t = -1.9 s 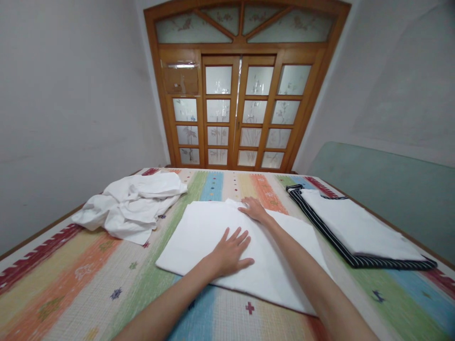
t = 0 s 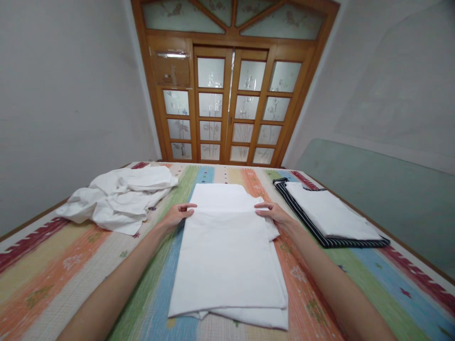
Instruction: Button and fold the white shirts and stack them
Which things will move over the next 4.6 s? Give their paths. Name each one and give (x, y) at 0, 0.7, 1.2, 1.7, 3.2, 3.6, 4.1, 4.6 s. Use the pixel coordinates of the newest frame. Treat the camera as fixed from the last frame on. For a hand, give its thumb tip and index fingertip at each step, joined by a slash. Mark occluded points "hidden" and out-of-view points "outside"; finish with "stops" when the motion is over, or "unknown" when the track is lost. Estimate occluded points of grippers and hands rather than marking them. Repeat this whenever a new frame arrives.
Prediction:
folded white shirt: (227, 244) (227, 239) (231, 235) (224, 249) stops
left hand: (198, 212)/(197, 208) (195, 205)/(194, 203) (185, 189)/(178, 193) (202, 208)/(189, 214) (221, 273)/(237, 265) (211, 287)/(225, 264) (188, 218)/(183, 214) (195, 218)/(192, 220)
right hand: (256, 214)/(254, 208) (259, 204)/(260, 199) (285, 197)/(283, 197) (254, 210)/(255, 213) (249, 221)/(245, 211) (263, 213)/(258, 212) (265, 216)/(270, 212) (261, 215)/(266, 210)

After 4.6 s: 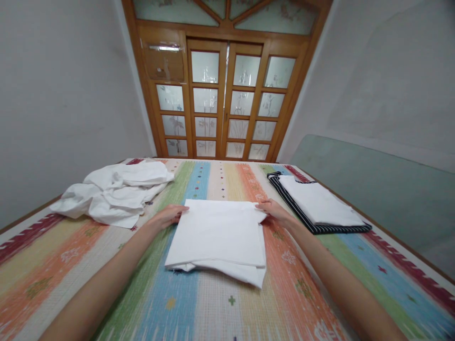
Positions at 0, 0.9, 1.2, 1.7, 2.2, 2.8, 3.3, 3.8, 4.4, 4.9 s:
left hand: (192, 210)/(189, 212) (195, 209)/(193, 214) (195, 212)/(192, 217) (195, 221)/(189, 213) (189, 249)/(191, 220) (194, 249)/(189, 214) (189, 266)/(189, 230) (221, 252)/(219, 229) unknown
right hand: (255, 206)/(260, 202) (251, 208)/(256, 198) (250, 211)/(254, 202) (255, 206)/(260, 196) (255, 209)/(258, 198) (226, 266)/(217, 237) (237, 297)/(218, 270) (247, 264)/(231, 265) (230, 215)/(236, 202) (223, 211)/(224, 200)

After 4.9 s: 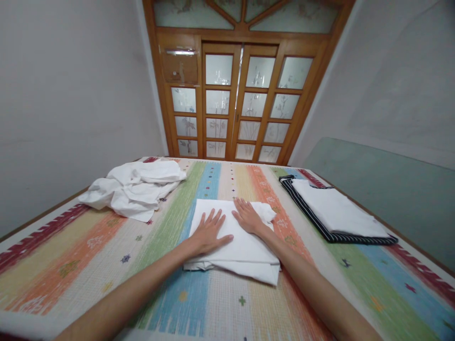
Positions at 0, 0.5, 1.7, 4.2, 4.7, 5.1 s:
folded white shirt: (232, 237) (232, 235) (241, 230) (332, 206) stops
left hand: (231, 236)/(225, 215) (215, 208)/(210, 200) (218, 226)/(207, 228) (313, 207)/(301, 197) (212, 182)/(212, 178) (133, 184)/(121, 181)
right hand: (233, 211)/(234, 200) (242, 212)/(254, 202) (274, 225)/(272, 225) (337, 207)/(339, 199) (329, 209)/(328, 206) (310, 204)/(304, 199)

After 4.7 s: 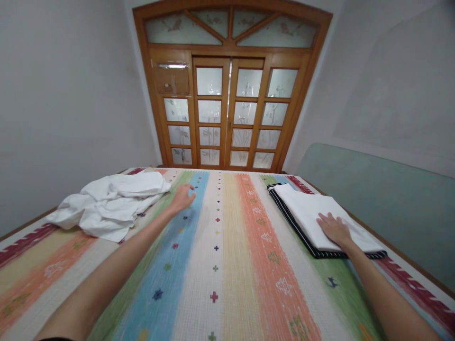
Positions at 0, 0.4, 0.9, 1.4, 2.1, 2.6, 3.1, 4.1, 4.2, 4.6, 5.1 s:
crumpled white shirt: (101, 213) (101, 213) (107, 211) (135, 215) (151, 244) (143, 244) (143, 244) (171, 250) (172, 250) (175, 250) (179, 251)
left hand: (193, 195)/(194, 191) (107, 201)/(94, 198) (102, 193)/(102, 199) (199, 223)/(199, 227) (206, 220)/(208, 218) (197, 225)/(198, 215) (203, 232)/(201, 225) (202, 231)/(201, 228) stops
right hand: (317, 219)/(317, 216) (295, 216)/(290, 210) (246, 235)/(243, 224) (246, 234)/(244, 224) (246, 233)/(244, 224) (229, 214)/(224, 210) (223, 201)/(222, 200) (205, 210)/(203, 209) (205, 211)/(202, 210) (208, 210)/(205, 208) (204, 211)/(203, 212)

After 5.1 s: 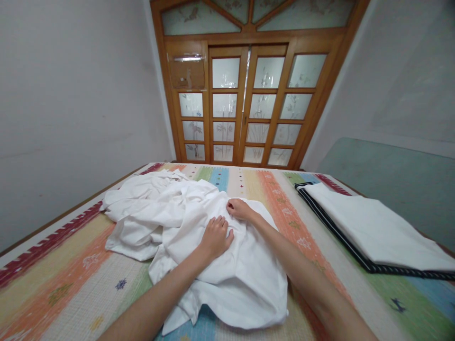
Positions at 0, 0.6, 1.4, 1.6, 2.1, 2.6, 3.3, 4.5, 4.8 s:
crumpled white shirt: (211, 252) (211, 252) (209, 246) (206, 244) (216, 223) (220, 215) (238, 228) (246, 255) (244, 254)
left hand: (231, 230)/(230, 228) (231, 231)/(230, 227) (224, 213)/(225, 216) (216, 194)/(215, 195) (198, 193)/(196, 191) (216, 260)/(214, 245) (274, 255)/(273, 256) (234, 237)/(233, 227) (225, 238)/(227, 242)
right hand: (229, 209)/(228, 210) (261, 186)/(261, 189) (255, 240)/(284, 249) (255, 298)/(272, 283) (291, 207)/(289, 206) (235, 271)/(237, 252) (255, 220)/(257, 225) (268, 215)/(266, 213) (274, 197)/(273, 197)

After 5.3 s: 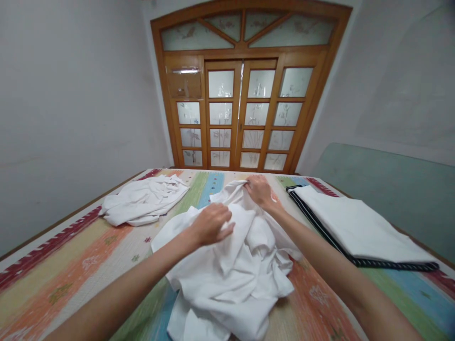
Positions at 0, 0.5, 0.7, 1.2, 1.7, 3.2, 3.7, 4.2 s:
crumpled white shirt: (231, 258) (226, 259) (225, 260) (221, 257) (221, 255) (221, 259) (216, 261) (221, 262)
left hand: (232, 225)/(227, 225) (218, 200)/(215, 206) (212, 196)/(211, 199) (198, 186)/(197, 188) (204, 194)/(200, 194) (184, 217)/(176, 219) (183, 211)/(179, 216) (197, 245)/(191, 235)
right hand: (246, 184)/(245, 184) (247, 190)/(247, 186) (252, 195)/(252, 197) (256, 193)/(259, 193) (267, 201)/(275, 202) (289, 225)/(300, 236) (284, 229)/(291, 237) (276, 229)/(275, 224)

